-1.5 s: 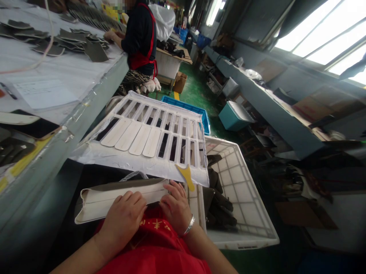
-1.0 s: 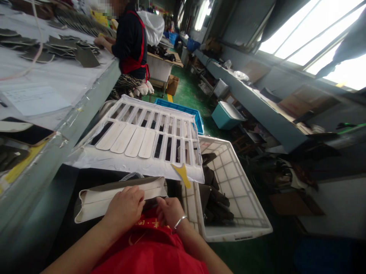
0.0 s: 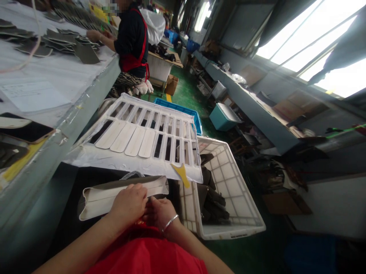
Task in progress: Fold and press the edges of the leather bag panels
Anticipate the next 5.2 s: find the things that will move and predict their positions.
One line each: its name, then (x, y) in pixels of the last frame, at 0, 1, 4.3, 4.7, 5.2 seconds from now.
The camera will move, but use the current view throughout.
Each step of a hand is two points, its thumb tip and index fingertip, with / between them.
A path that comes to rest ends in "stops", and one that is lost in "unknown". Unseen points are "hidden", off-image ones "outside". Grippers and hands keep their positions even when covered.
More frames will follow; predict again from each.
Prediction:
olive leather bag piece with white lining: (122, 197) (125, 191) (129, 192) (138, 187) (142, 181)
yellow forked plastic scraper: (182, 174) (182, 174) (185, 164) (188, 174) (171, 175)
left hand: (145, 196)/(144, 200) (124, 196)/(122, 203) (154, 205)/(156, 180) (161, 186)/(167, 176) (157, 176)/(167, 177)
right hand: (152, 196)/(145, 205) (142, 194)/(136, 205) (185, 178)/(187, 166) (189, 175)/(190, 182) (167, 168)/(170, 176)

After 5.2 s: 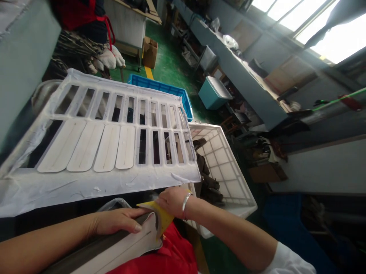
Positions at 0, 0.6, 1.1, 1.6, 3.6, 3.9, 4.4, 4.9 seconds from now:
olive leather bag piece with white lining: (112, 250) (109, 251) (111, 254) (112, 253) outside outside outside outside
yellow forked plastic scraper: (162, 212) (154, 201) (158, 204) (167, 205) (193, 256) (177, 254) (171, 248) (166, 250)
left hand: (138, 230)/(157, 214) (129, 243)/(145, 231) (132, 244)/(149, 228) (140, 213)/(153, 215) (151, 252)/(151, 222) (146, 254)/(151, 223) (144, 254)/(152, 225) (132, 257)/(155, 230)
right hand: (154, 201)/(161, 206) (134, 204)/(147, 207) (137, 205)/(150, 209) (139, 206)/(150, 211) (189, 262)/(183, 251) (175, 262)/(177, 250) (168, 253)/(171, 256) (162, 253)/(165, 259)

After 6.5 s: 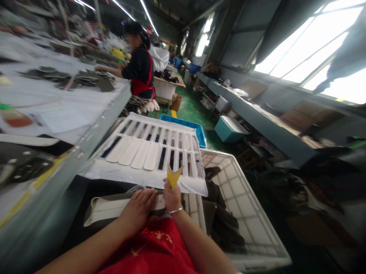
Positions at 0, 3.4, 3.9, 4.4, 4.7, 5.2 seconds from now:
olive leather bag piece with white lining: hidden (138, 198) (137, 200) (137, 203) (130, 198) (129, 197)
yellow forked plastic scraper: (173, 180) (100, 180) (102, 181) (113, 186) (120, 187) (122, 189)
left hand: (158, 215)/(159, 193) (90, 208)/(103, 207) unknown
right hand: (170, 177)/(167, 182) (76, 203)/(92, 196) (77, 204)/(91, 198) (85, 196)/(101, 193) (97, 189)/(110, 191) (102, 187)/(113, 191)

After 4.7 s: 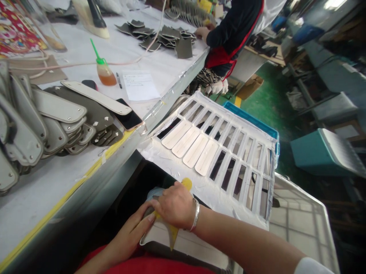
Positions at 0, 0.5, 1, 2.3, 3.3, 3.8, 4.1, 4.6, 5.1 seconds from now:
olive leather bag piece with white lining: (186, 244) (186, 242) (184, 248) (177, 264) (172, 249) (178, 252) (180, 247) (191, 251) (194, 258)
yellow forked plastic scraper: (176, 212) (176, 215) (175, 223) outside (190, 252) (177, 222) (183, 216) (187, 226) (191, 240)
left hand: (152, 214)/(158, 200) (158, 211)/(163, 198) (155, 211)/(159, 199) (149, 228)/(158, 212) (147, 216)/(161, 209) (149, 198)/(160, 206) (173, 219)/(163, 217) (179, 239)/(178, 218) (181, 222)/(182, 206)
right hand: (151, 203)/(162, 206) (156, 200)/(164, 206) (156, 203)/(162, 204) outside (176, 229)/(183, 226) (160, 207)/(172, 207) (160, 207)/(170, 204) (167, 210)/(174, 212) (173, 220)/(179, 221)

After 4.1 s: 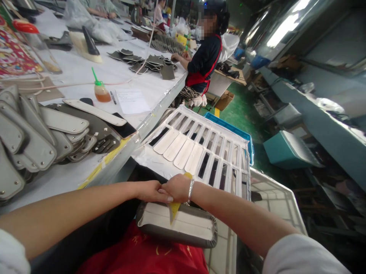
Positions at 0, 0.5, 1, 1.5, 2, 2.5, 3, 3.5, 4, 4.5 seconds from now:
olive leather bag piece with white lining: (177, 221) (186, 225) (190, 228) (172, 224) (179, 236) (178, 243) (180, 246) (178, 243) (176, 236) (180, 228)
yellow forked plastic scraper: (177, 201) (181, 208) (185, 218) (206, 242) outside outside outside outside (140, 273) (131, 262)
left hand: (170, 201)/(162, 204) (175, 216)/(173, 205) (176, 201)/(176, 195) (148, 203)/(157, 198) (147, 213)/(156, 203) (141, 213)/(149, 204) (138, 205)/(154, 202) (132, 203)/(154, 198) (128, 201)/(152, 198) (135, 198)/(153, 194)
right hand: (159, 194)/(167, 194) (164, 196)/(170, 200) (170, 203)/(175, 206) (202, 231)/(205, 237) outside/(197, 273) outside outside/(167, 268) (147, 265)/(145, 259) (145, 256)/(136, 261) (136, 249)/(129, 267)

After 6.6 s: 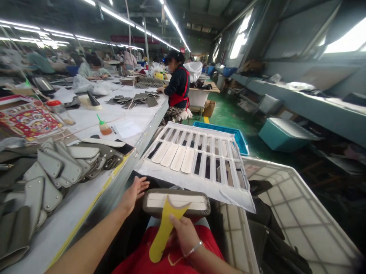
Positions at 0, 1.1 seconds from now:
yellow forked plastic scraper: (165, 227) (163, 217)
left hand: (142, 181)/(149, 181) (144, 204)/(145, 191)
right hand: (169, 212)/(166, 224) (165, 203)/(165, 206)

